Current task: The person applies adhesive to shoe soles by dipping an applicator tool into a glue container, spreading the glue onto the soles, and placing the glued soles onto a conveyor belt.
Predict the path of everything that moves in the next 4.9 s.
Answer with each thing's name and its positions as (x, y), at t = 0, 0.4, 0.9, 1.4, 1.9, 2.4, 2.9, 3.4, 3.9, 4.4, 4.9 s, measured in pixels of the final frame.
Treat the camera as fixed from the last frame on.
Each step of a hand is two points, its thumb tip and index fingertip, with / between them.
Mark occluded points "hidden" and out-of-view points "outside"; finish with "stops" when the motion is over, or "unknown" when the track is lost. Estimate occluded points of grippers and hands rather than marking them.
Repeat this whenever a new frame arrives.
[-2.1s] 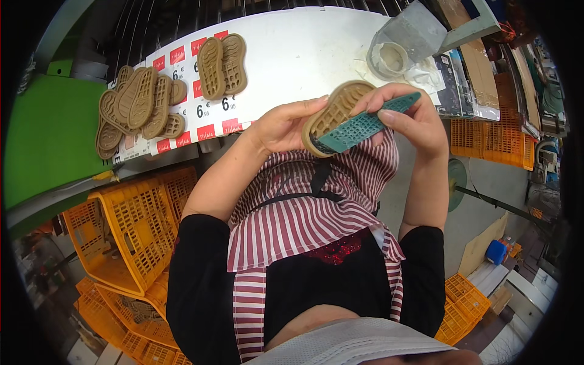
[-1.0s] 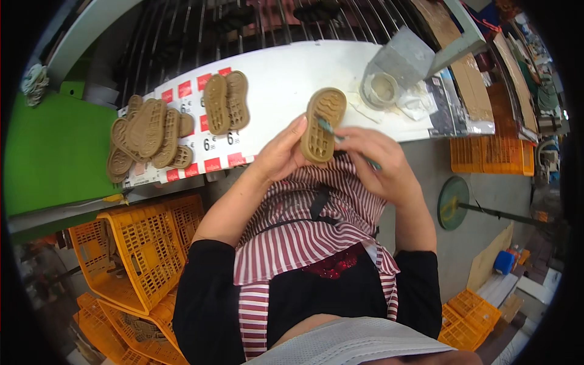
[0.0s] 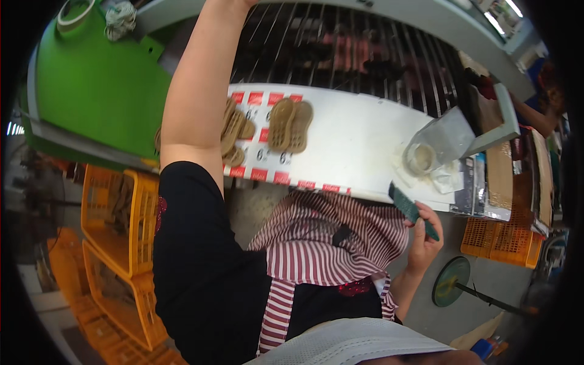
green glue brush: (412, 211) (396, 207) (410, 193) (440, 166) (432, 165) (432, 178) (398, 178) (378, 179) (360, 184) (379, 184) (390, 191)
tan rubber shoe sole: (227, 117) (223, 119) (224, 92) (324, 151) (320, 148) (341, 148) (349, 160) (352, 164) (354, 164) (358, 186) (356, 181)
left hand: outside (234, 108)/(224, 97) (242, 98)/(226, 71) (326, 167)/(329, 145) (315, 139)/(328, 143) (351, 165)/(357, 141) (371, 172)/(356, 133) (373, 176)/(355, 138) (367, 178)/(357, 143) (366, 208)/(372, 188) (359, 200)/(373, 174)
right hand: (420, 220)/(421, 212) (406, 215)/(405, 205) (415, 199)/(416, 190) (441, 167)/(445, 167) (432, 161)/(434, 165) (433, 177)/(435, 178) (397, 185)/(406, 178) (374, 184)/(385, 177) (357, 192)/(366, 180) (387, 184)/(384, 175) (403, 188)/(396, 183)

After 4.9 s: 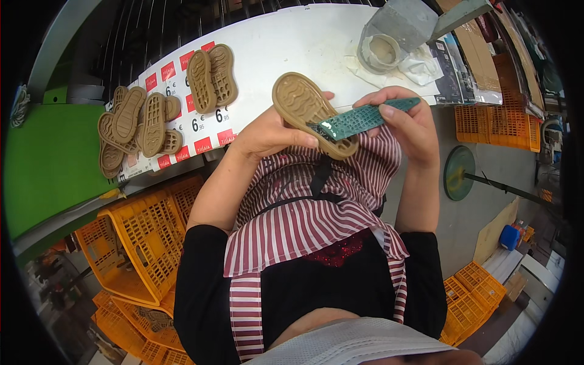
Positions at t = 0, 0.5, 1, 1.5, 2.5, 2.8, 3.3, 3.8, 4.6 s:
green glue brush: (363, 119) (357, 125) (335, 137) (384, 84) (475, 117) (475, 128) (452, 132) (388, 150) (335, 156)
tan rubber shoe sole: (313, 115) (308, 107) (312, 138) (317, 116) outside hidden hidden hidden hidden
bunch of tan shoe soles: (159, 126) (159, 126) (159, 126) (159, 126) (159, 126) (159, 126) (159, 126) (160, 131) (146, 152)
left hand: (319, 147)/(330, 98) (287, 108)/(313, 89) (299, 112)/(335, 124) (290, 100)/(328, 107) outside unknown
right hand: (382, 108)/(369, 103) (379, 117)/(367, 107) (351, 124)/(334, 119) (398, 82)/(389, 72) (486, 129)/(484, 116) (485, 135)/(481, 124) (468, 140)/(465, 128) (413, 154)/(407, 139) (356, 159)/(350, 143)

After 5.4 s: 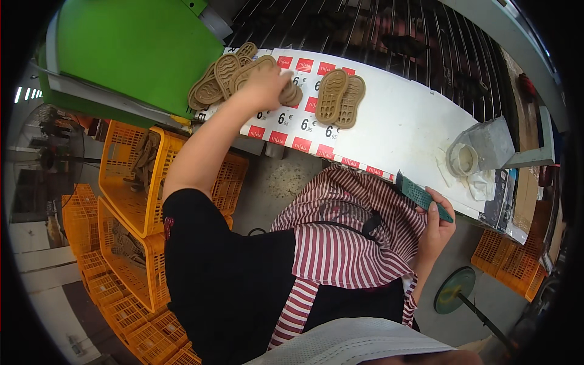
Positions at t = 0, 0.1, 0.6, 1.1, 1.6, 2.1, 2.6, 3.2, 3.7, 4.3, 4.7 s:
green glue brush: (423, 197) (422, 200) (423, 201) (414, 196) (392, 173) (382, 167) (389, 184) (408, 171) (410, 189) (397, 181) (402, 186)
tan rubber shoe sole: (253, 71) (253, 71) (253, 71) (253, 71) (253, 71) (233, 75) (270, 90) (324, 89) (367, 102) stops
bunch of tan shoe soles: (281, 93) (284, 96) (287, 97) (292, 114) (296, 84) stops
bunch of tan shoe soles: (214, 83) (214, 83) (214, 83) (214, 83) (214, 83) (214, 83) (214, 83) (214, 83) (214, 83) (229, 80) (230, 88)
left hand: (279, 98)/(291, 67) (277, 99)/(289, 76) (280, 108)/(295, 84) (287, 139)/(310, 130) (273, 83)/(294, 64) (222, 84)/(201, 72) (249, 96)/(249, 92) (317, 91)/(316, 78) (254, 61)/(242, 38) (227, 87)/(221, 59) (226, 95)/(222, 74)
right hand: (434, 204)/(434, 194) (432, 206)/(432, 197) (433, 206)/(433, 195) (425, 201)/(425, 192) (404, 176)/(403, 168) (395, 170)/(394, 162) (402, 190)/(402, 181) (418, 175)/(417, 166) (421, 194)/(421, 185) (409, 186)/(408, 177) (411, 190)/(411, 180)

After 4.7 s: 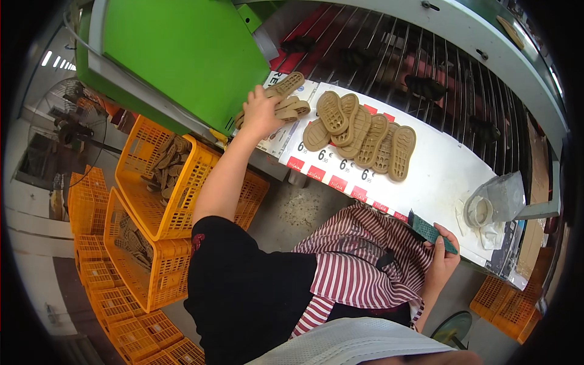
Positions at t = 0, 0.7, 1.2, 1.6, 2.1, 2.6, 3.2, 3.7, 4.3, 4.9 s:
green glue brush: (432, 234) (421, 224) (418, 204) (430, 204) (457, 209) (500, 234) (494, 220) (491, 231) (476, 227) (455, 221)
tan rubber shoe sole: (284, 87) (284, 87) (284, 87) (289, 69) (314, 48) (447, 181) (441, 191) (446, 183) (442, 197) (440, 197)
bunch of tan shoe soles: (275, 111) (298, 115) stops
left hand: (281, 123)/(279, 100) (296, 123)/(290, 104) (279, 99)/(286, 89) (302, 75)/(293, 62) (308, 57)/(301, 46) (446, 186)/(456, 184) (450, 213)/(456, 189) (458, 205)/(462, 171) (455, 213)/(458, 177) (452, 214)/(455, 179)
right hand: (440, 238)/(440, 229) (431, 227)/(432, 218) (427, 207)/(427, 199) (437, 207)/(435, 200) (462, 213)/(461, 205) (501, 237)/(503, 233) (496, 218)/(495, 221) (493, 232)/(492, 232) (472, 231)/(480, 229) (448, 224)/(460, 222)

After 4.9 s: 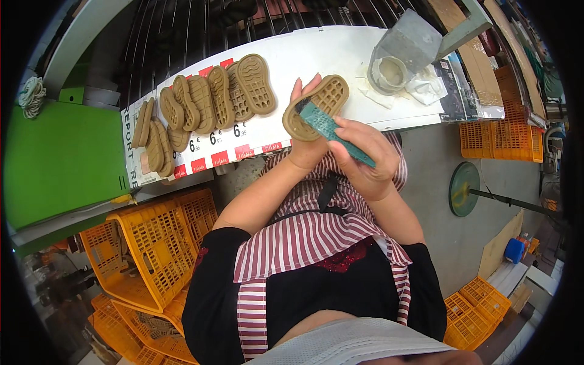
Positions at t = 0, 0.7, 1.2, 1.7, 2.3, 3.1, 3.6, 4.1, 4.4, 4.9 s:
green glue brush: (334, 133) (345, 131) (358, 135) (374, 137) (350, 146) (374, 105) (402, 107) (407, 103) (418, 102) (422, 110)
tan rubber shoe sole: (316, 108) (325, 127) (330, 141) (319, 119) (330, 141) (329, 115) (321, 83) (333, 72) (344, 67) (344, 74)
left hand: (342, 117)/(306, 78) (345, 156)/(346, 117) (328, 176)/(345, 139) (318, 130)/(332, 101) (313, 121)/(343, 133) (309, 109)/(336, 107) (297, 86)/(326, 81) (306, 78)/(332, 76) (315, 74)/(342, 72) (313, 81)/(341, 78)
right hand: (328, 144)/(342, 129) (356, 138)/(353, 122) (373, 125)/(365, 119) (394, 131)/(384, 123) (365, 136)/(353, 130) (380, 113)/(376, 99) (420, 111)/(414, 98) (420, 97)/(415, 90) (433, 97)/(427, 90) (437, 104)/(431, 97)

